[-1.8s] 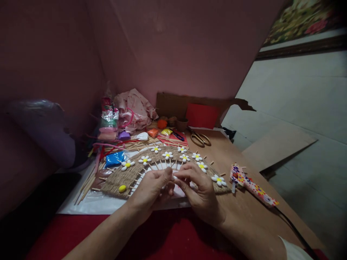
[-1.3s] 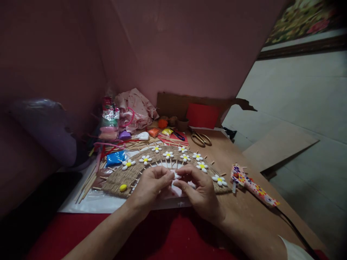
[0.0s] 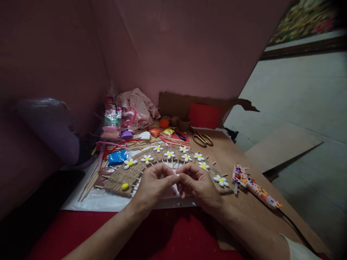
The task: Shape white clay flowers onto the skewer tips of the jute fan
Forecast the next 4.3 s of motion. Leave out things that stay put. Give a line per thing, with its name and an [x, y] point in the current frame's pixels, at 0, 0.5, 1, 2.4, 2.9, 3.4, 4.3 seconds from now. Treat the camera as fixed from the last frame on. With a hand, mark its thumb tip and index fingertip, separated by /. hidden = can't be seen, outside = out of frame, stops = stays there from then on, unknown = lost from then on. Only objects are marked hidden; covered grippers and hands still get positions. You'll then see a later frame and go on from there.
left hand: [184, 175]/[174, 179] [182, 172]/[172, 177] [173, 167]/[173, 167] [180, 172]/[178, 181] [178, 170]/[174, 178] [179, 169]/[175, 183] [177, 168]/[174, 182]
right hand: [179, 174]/[178, 175] [179, 178]/[176, 175] [183, 171]/[181, 173] [178, 178]/[179, 176] [182, 178]/[174, 163] [181, 178]/[177, 174] [182, 178]/[178, 176]

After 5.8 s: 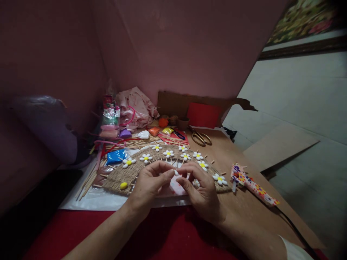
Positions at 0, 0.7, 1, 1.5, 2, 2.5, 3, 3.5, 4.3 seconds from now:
small white clay petal: [177, 173] [177, 173] [177, 173] [169, 164] [155, 165] [142, 166] [130, 167] stops
left hand: [177, 170]/[174, 172] [178, 170]/[174, 177] [177, 170]/[173, 180] [196, 222]/[189, 221] outside/[187, 251] outside outside outside/[186, 256] [214, 257]/[192, 243]
right hand: [179, 178]/[177, 175] [180, 176]/[178, 174] [180, 176]/[178, 173] [170, 165]/[170, 164] [132, 169]/[132, 168] [131, 168]/[133, 167] [134, 168]/[132, 167] [134, 175]/[130, 169] [137, 173]/[132, 168]

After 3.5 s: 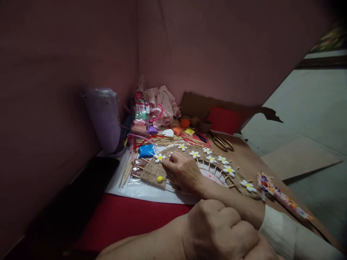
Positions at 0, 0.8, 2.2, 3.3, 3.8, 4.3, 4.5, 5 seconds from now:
left hand: outside/[256, 250] [288, 255]/[256, 239] [292, 257]/[256, 236] [285, 247]/[248, 236] [274, 234]/[243, 230] [223, 179]/[226, 183] [211, 161]/[215, 171] [212, 160]/[209, 168]
right hand: [168, 170]/[163, 163] [170, 168]/[165, 162] [169, 163]/[164, 160] [176, 171]/[169, 162] [167, 169]/[163, 164] [207, 157]/[199, 152] [218, 164]/[212, 158] [212, 172]/[209, 170]

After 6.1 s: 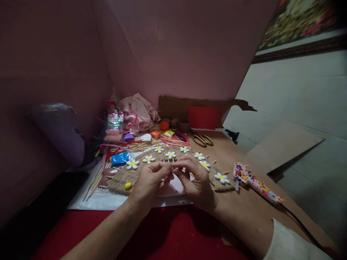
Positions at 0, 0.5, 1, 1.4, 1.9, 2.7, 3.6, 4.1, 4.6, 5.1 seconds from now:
clear plastic bag of white clay: [145, 137] [145, 137] [145, 137] [145, 137] [143, 132] [178, 169] [179, 169] [180, 171] stops
left hand: [174, 164]/[173, 173] [174, 164]/[172, 174] [161, 160]/[160, 158] [151, 161]/[151, 156] [150, 158]/[151, 157] [170, 160]/[163, 172] [175, 162]/[170, 170] [177, 168]/[178, 176] [178, 168]/[182, 172] [179, 167]/[180, 176]
right hand: [175, 169]/[172, 168] [174, 172]/[171, 169] [175, 165]/[170, 162] [150, 140]/[148, 142] [143, 134]/[143, 132] [180, 170]/[178, 171] [179, 171]/[175, 167] [181, 172]/[177, 166] stops

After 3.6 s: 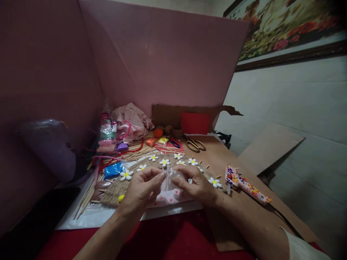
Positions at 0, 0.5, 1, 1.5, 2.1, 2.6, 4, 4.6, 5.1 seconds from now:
clear plastic bag of white clay: [173, 178] [175, 179] [177, 178] [178, 179] [186, 167] [183, 170] [178, 169] [176, 170] [173, 166]
left hand: [167, 172]/[164, 179] [170, 177]/[171, 185] [171, 178]/[175, 181] [171, 177]/[174, 185] [179, 167]/[178, 176] [173, 168]/[174, 174] [177, 170]/[176, 178] [174, 172]/[175, 180] [174, 175]/[174, 182]
right hand: [173, 180]/[169, 176] [174, 181]/[171, 175] [176, 179]/[172, 175] [175, 180]/[172, 174] [181, 167]/[178, 161] [181, 169]/[177, 163] [183, 175]/[181, 179] [181, 174]/[180, 178] [179, 173]/[176, 176]

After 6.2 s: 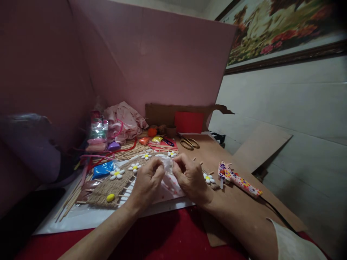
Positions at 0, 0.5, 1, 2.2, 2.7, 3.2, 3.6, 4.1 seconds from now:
clear plastic bag of white clay: [166, 164] [163, 164] [164, 169] [162, 164] [160, 164] [159, 165] [157, 166] [162, 167]
left hand: [164, 166]/[163, 174] [164, 165]/[163, 175] [162, 168]/[162, 177] [162, 154]/[165, 164] [159, 154]/[158, 164] [159, 155]/[157, 163] [160, 156]/[160, 163] [163, 157]/[162, 163]
right hand: [175, 164]/[172, 166] [170, 174]/[167, 175] [171, 171]/[166, 170] [172, 164]/[169, 162] [171, 167]/[165, 157] [171, 170]/[163, 161] [171, 165]/[163, 162] [173, 158]/[170, 167]

